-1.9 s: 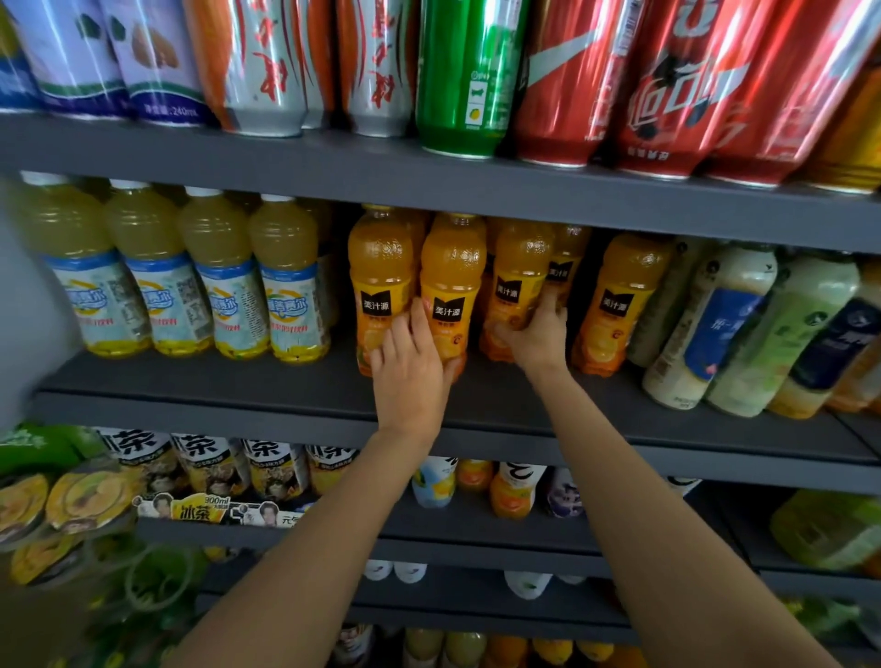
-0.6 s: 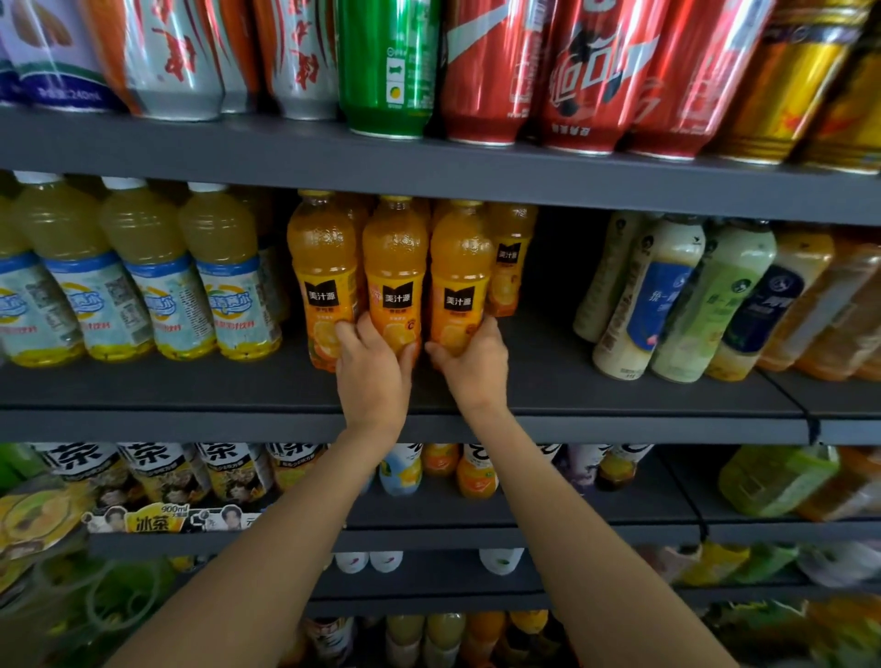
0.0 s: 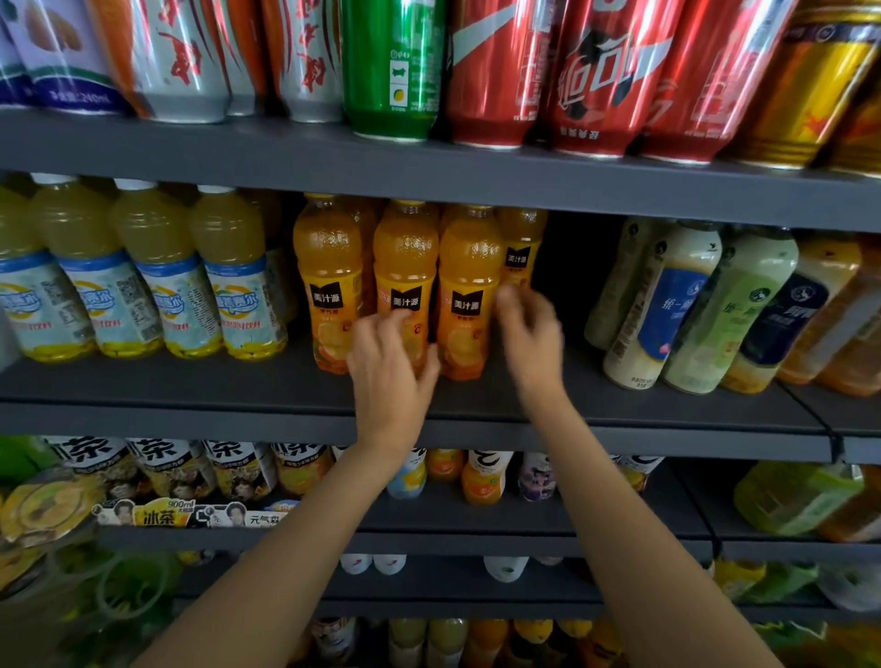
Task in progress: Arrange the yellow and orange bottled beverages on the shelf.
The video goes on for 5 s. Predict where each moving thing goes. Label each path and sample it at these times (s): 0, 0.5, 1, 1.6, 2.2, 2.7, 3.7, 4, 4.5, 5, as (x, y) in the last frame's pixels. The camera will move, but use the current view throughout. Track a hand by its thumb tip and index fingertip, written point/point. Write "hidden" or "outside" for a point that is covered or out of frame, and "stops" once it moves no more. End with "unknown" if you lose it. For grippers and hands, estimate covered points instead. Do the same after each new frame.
orange juice bottle with black logo: (519, 259) (536, 266) (545, 290) (576, 290) (587, 286) (591, 286) (591, 286) (591, 280) (547, 285) (546, 288)
left hand: (432, 342)/(407, 311) (473, 330)/(444, 320) (479, 338)/(451, 318) (484, 336)/(453, 314) (481, 332)/(446, 314) (481, 332)/(444, 306) stops
right hand: (494, 292)/(513, 284) (521, 297)/(548, 285) (528, 335)/(559, 315) (556, 332)/(586, 318) (558, 332)/(600, 312) (499, 277)/(522, 262) (515, 314)/(530, 295) (542, 318)/(590, 290) (515, 340)/(565, 310) (514, 339)/(560, 314)

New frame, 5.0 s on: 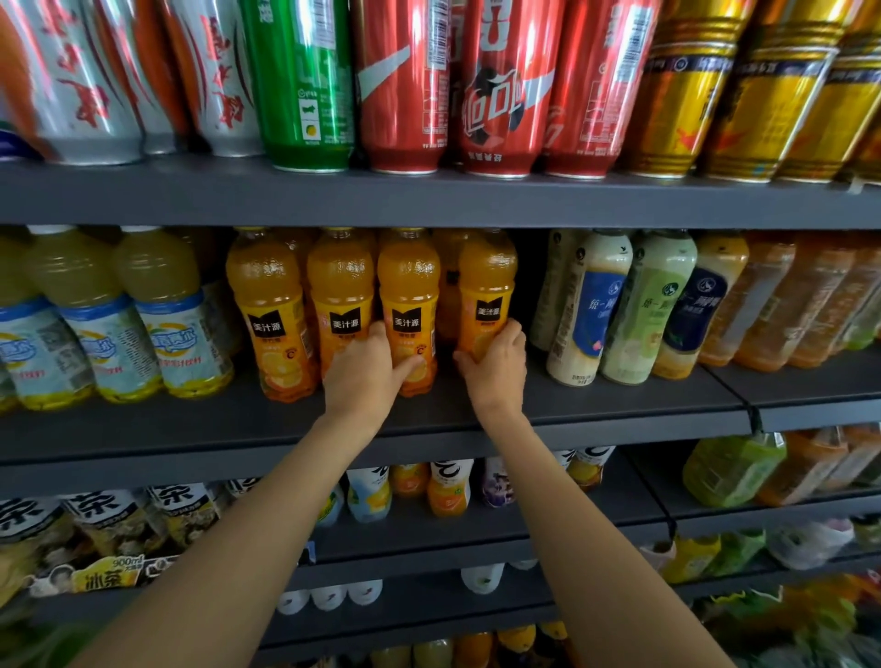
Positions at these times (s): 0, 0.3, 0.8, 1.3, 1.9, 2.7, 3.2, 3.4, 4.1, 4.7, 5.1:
orange juice bottle with black logo: (486, 300) (525, 292) (527, 297) (527, 297) (527, 297) (527, 297) (529, 295) (521, 293) (471, 302) stops
left hand: (423, 348)/(386, 326) (422, 347)/(385, 323) (422, 347)/(385, 323) (422, 347)/(383, 323) (422, 346)/(385, 319) (422, 347)/(383, 319) (421, 349)/(384, 324) (421, 350)/(385, 325) (421, 348)/(381, 320) (310, 377)/(267, 358) (302, 379)/(253, 350)
right hand: (460, 351)/(500, 323) (490, 336)/(542, 309) (438, 320)/(470, 297) (443, 329)/(469, 306) (436, 309)/(473, 288) (435, 319)/(468, 296) (493, 333)/(555, 299) (490, 339)/(537, 321) (444, 367)/(484, 333) (401, 351)/(443, 327) (397, 363)/(432, 339)

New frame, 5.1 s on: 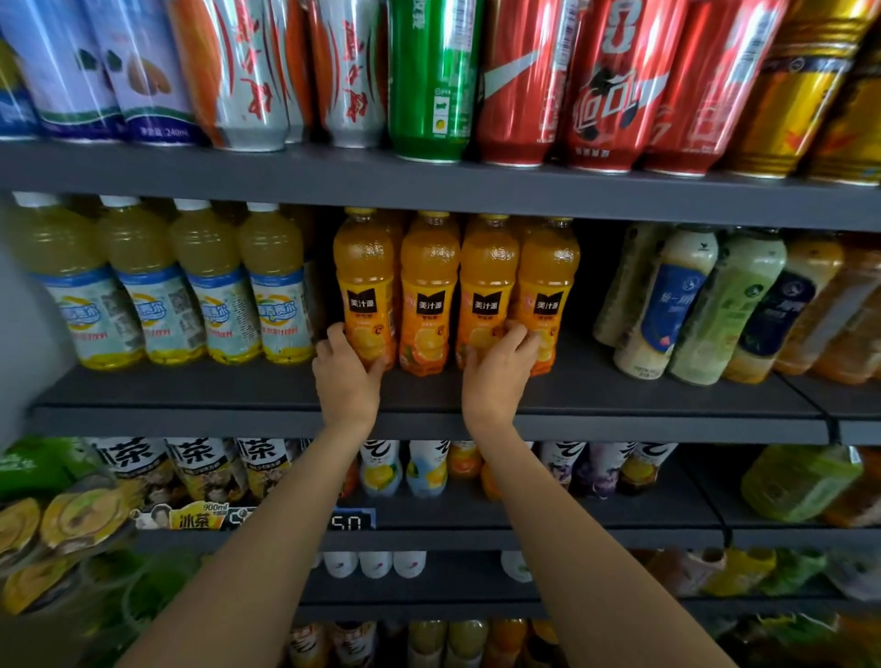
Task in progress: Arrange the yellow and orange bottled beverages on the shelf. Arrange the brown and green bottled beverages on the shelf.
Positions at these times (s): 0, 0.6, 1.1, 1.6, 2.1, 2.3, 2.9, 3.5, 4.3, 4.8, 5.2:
brown tea bottle with white cap: (830, 306) (830, 306) (830, 306) (830, 306) (830, 306) (830, 306) (812, 299) (857, 322) (831, 308) (826, 306) (819, 302)
brown tea bottle with white cap: (873, 308) (873, 308) (873, 308) (873, 308) (873, 308) (873, 308) (859, 300) outside (868, 311) (872, 306) (865, 305)
left hand: (384, 355)/(341, 325) (380, 357)/(344, 320) (379, 360)/(340, 319) (457, 383)/(437, 346) (704, 419)/(700, 380) (814, 393)/(809, 352) (824, 335)/(783, 321) (877, 367)/(817, 341) (837, 345)/(790, 326) (832, 345)/(783, 323) (823, 342)/(776, 318)
right hand: (472, 346)/(507, 325) (413, 356)/(455, 329) (428, 352)/(462, 326) (552, 368)/(557, 312) (801, 374)/(823, 332) outside (853, 345)/(880, 326) outside outside (876, 349)/(877, 351) outside

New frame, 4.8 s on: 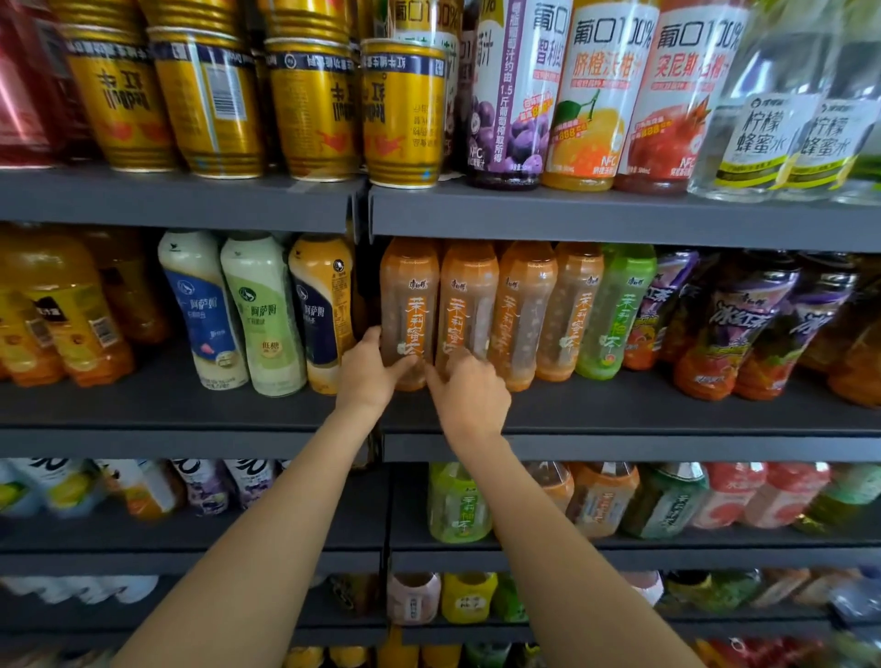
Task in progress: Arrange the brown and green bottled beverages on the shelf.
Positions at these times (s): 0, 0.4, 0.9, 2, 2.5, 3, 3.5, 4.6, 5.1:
brown tea bottle with white cap: (409, 311) (410, 308) (409, 308) (399, 279) stops
brown tea bottle with white cap: (522, 315) (522, 315) (522, 315) (438, 334) (423, 334) stops
brown tea bottle with white cap: (569, 311) (569, 311) (569, 311) (569, 311) (568, 304) (523, 310) (518, 301) (495, 326) (495, 326)
brown tea bottle with white cap: hidden hidden hidden (630, 297) (630, 297) (630, 297) (630, 297) (569, 290) (553, 285)
left hand: (417, 353)/(388, 330) (417, 350)/(388, 325) (397, 364)/(383, 337) (482, 355)/(427, 321) (464, 354)/(408, 320) (464, 355)/(405, 322) (464, 356)/(406, 323) (467, 349)/(406, 324) (468, 350)/(407, 325)
right hand: (430, 358)/(455, 360) (461, 343)/(495, 327) (529, 322)/(560, 319) (474, 377)/(492, 342) (544, 337)/(587, 327) (511, 343)/(547, 332) (507, 327)/(546, 314) (532, 309)/(560, 303) (522, 297)/(553, 288)

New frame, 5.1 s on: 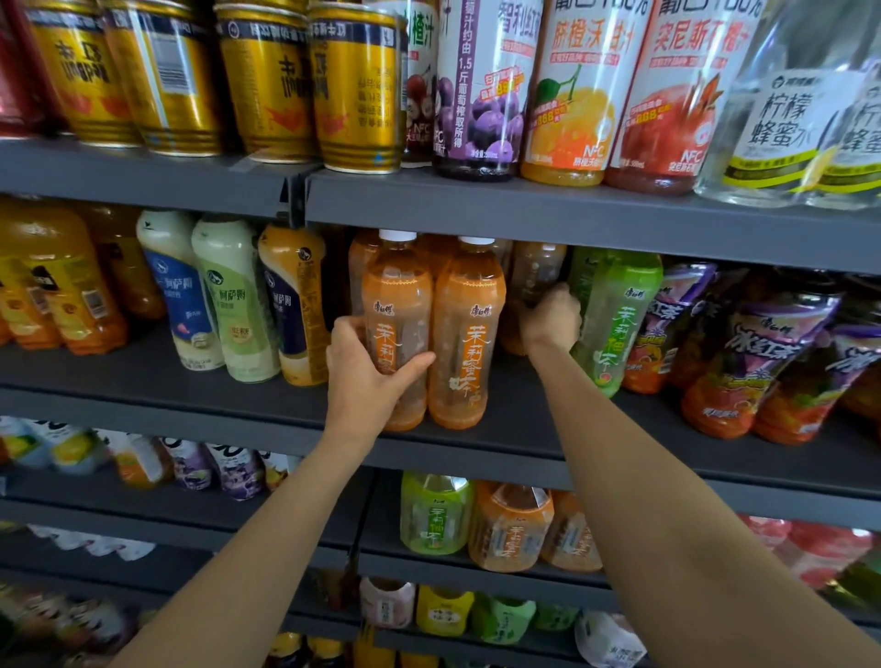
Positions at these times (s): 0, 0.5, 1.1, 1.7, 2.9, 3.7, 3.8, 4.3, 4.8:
brown tea bottle with white cap: (396, 331) (397, 330) (396, 328) (397, 326) (397, 328) (401, 329) (401, 329) (378, 334) (377, 334)
brown tea bottle with white cap: (465, 332) (465, 332) (465, 332) (465, 332) (488, 331) (523, 304) stops
brown tea bottle with white cap: (531, 292) (530, 295) (527, 299) (525, 285) (478, 284) stops
left hand: (433, 355)/(373, 322) (435, 354)/(374, 322) (433, 354)/(374, 321) (433, 353)/(374, 319) (434, 353)/(374, 322) (434, 354)/(377, 320) (434, 355)/(377, 319) (413, 359)/(355, 323) (410, 362)/(357, 323)
right hand: (516, 303)/(553, 295) (507, 315)/(549, 300) (513, 327)/(549, 318) (524, 317)/(546, 300) (457, 373)/(501, 346) (492, 330)/(540, 312) (491, 329)/(543, 311) (424, 330)/(456, 295) (424, 353)/(453, 318)

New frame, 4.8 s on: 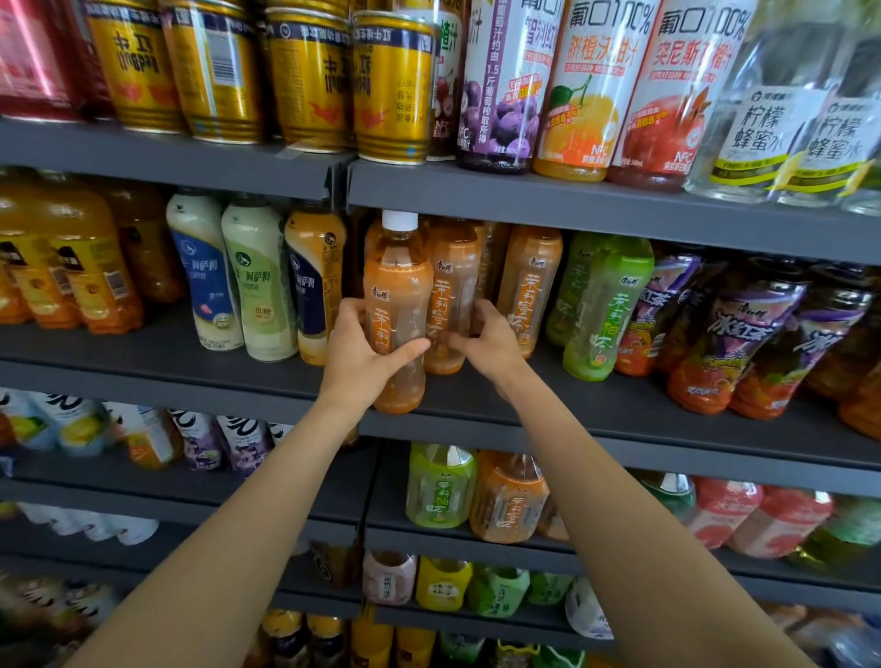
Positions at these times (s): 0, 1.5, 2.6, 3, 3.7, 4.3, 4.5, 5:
brown tea bottle with white cap: (401, 265) (401, 265) (401, 265) (401, 265) (418, 288) (417, 288) (414, 286) (406, 286)
brown tea bottle with white cap: (398, 313) (382, 306) (461, 318) (531, 312) (531, 306) stops
left hand: (429, 339)/(379, 302) (416, 328)/(358, 302) (487, 346)/(435, 307) (465, 329)/(426, 301) (424, 336)/(381, 322) (427, 342)/(393, 322) (424, 341)/(388, 321) (421, 353)/(382, 315)
right hand: (436, 333)/(461, 303) (474, 308)/(482, 296) (458, 386)/(471, 326) (514, 355)/(535, 331) (500, 345)/(551, 322) (495, 346)/(561, 320) (451, 348)/(495, 314) (469, 331)/(526, 310)

